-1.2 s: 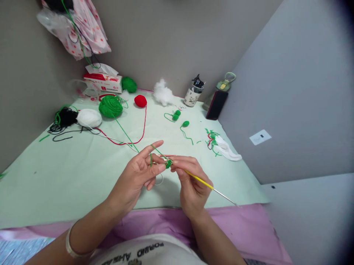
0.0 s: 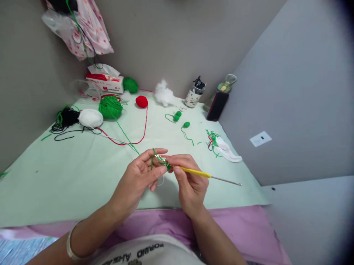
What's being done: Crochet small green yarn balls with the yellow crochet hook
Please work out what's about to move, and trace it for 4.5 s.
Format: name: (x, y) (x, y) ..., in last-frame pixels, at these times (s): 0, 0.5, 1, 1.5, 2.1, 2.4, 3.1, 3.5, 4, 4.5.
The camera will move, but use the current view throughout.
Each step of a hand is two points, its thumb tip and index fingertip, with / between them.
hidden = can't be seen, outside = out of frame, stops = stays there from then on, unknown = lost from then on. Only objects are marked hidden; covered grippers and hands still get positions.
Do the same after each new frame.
yellow crochet hook: (197, 173) (198, 168) (204, 165) (199, 163) (208, 171) (198, 174) (198, 159) (182, 192) (182, 188) (197, 165)
left hand: (170, 165)/(169, 152) (170, 165)/(170, 153) (168, 163)/(165, 149) (168, 164)/(165, 145) (166, 163)/(168, 152) (172, 165)/(168, 149) (166, 163)/(170, 153) (165, 161)/(169, 153) (168, 162)/(168, 150) (167, 161)/(168, 150)
right hand: (174, 168)/(168, 164) (176, 163)/(168, 162) (187, 162)/(178, 163) (185, 162)/(175, 164) (184, 165)/(174, 163) (173, 169)/(164, 164) (185, 159)/(174, 162) (169, 171)/(160, 166) (169, 169)/(160, 162) (176, 160)/(169, 159)

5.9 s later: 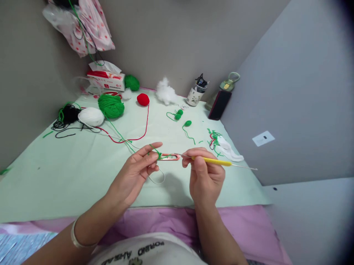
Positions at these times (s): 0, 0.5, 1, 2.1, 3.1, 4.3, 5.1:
yellow crochet hook: (216, 162) (208, 163) (207, 165) (201, 163) (208, 165) (198, 179) (200, 164)
small green crochet piece: (159, 156) (163, 159) (164, 160) (169, 164) (163, 161) stops
left hand: (161, 155)/(163, 145) (164, 157)/(164, 155) (165, 158)/(165, 157) (172, 163)/(172, 150) (165, 159)/(165, 158) (167, 159)/(168, 149) (168, 159)/(168, 151)
right hand: (193, 155)/(185, 155) (187, 159)/(179, 160) (185, 160)/(178, 160) (181, 159)/(173, 159) (188, 159)/(180, 159) (175, 168)/(167, 162) (180, 159)/(172, 159)

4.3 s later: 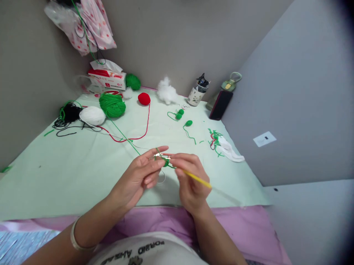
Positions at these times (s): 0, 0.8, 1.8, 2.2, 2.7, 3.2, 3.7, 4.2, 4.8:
yellow crochet hook: (199, 180) (201, 164) (204, 172) (192, 195) (208, 166) (207, 173) (191, 193) (204, 164) (200, 156)
left hand: (168, 159)/(169, 149) (169, 159)/(169, 151) (166, 161)/(165, 153) (165, 162)/(165, 155) (164, 158)/(165, 151) (164, 158)/(164, 152) (168, 159)/(166, 147) (167, 161)/(167, 147) (167, 166)/(171, 151)
right hand: (176, 168)/(168, 162) (182, 159)/(174, 158) (181, 166)/(172, 163) (172, 174)/(164, 171) (188, 161)/(178, 159) (183, 166)/(174, 163) (170, 172)/(162, 166) (184, 160)/(175, 161) (191, 155)/(181, 160)

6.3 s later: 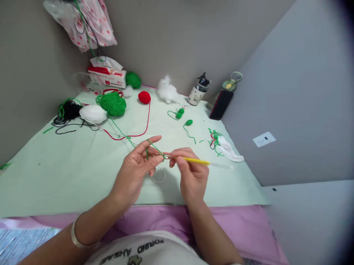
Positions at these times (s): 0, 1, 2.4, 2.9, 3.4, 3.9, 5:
yellow crochet hook: (196, 161) (203, 157) (191, 180) (200, 158) (191, 190) (198, 167) (204, 167)
left hand: (166, 155)/(161, 137) (168, 160)/(167, 147) (167, 155)/(170, 147) (168, 159)/(168, 147) (167, 161)/(165, 147) (171, 162)/(171, 148) (165, 161)/(165, 148)
right hand: (177, 157)/(169, 156) (189, 157)/(179, 158) (174, 166)/(166, 161) (184, 156)/(176, 156) (171, 171)/(161, 166) (177, 159)/(169, 158) (182, 164)/(172, 161)

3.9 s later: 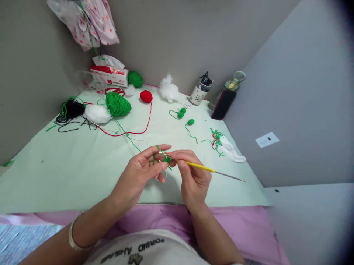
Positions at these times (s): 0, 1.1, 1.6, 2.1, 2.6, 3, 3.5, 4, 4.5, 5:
yellow crochet hook: (200, 167) (206, 167) (197, 182) (198, 160) (202, 160) (188, 179) (197, 162) (197, 152) (199, 155) (185, 195)
left hand: (172, 162)/(172, 147) (166, 160)/(167, 147) (167, 159)/(163, 145) (168, 159)/(169, 145) (167, 160)/(168, 146) (167, 156)/(170, 148) (168, 159)/(168, 146) (168, 161)/(171, 150) (167, 160)/(166, 147) (165, 162)/(162, 142)
right hand: (179, 159)/(171, 157) (184, 164)/(173, 160) (174, 170)/(164, 163) (181, 157)/(171, 158) (185, 157)/(177, 158) (172, 165)/(164, 158) (176, 158)/(170, 156) (189, 151)/(181, 155) (187, 153)/(178, 156) (168, 172)/(158, 165)

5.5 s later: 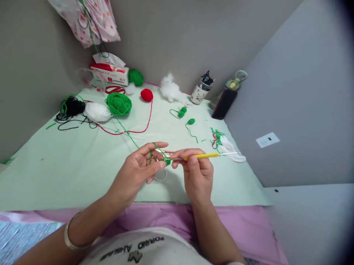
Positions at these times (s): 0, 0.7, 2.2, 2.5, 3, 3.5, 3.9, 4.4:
yellow crochet hook: (203, 156) (197, 189) (204, 156) (208, 173) (211, 167) (194, 179) (202, 161) (203, 180)
right hand: (191, 155)/(180, 157) (173, 172)/(163, 167) (189, 155)/(180, 157) (183, 166)/(173, 163) (187, 160)/(178, 158) (176, 165)/(170, 158) (183, 157)/(174, 156) (178, 170)/(168, 162)

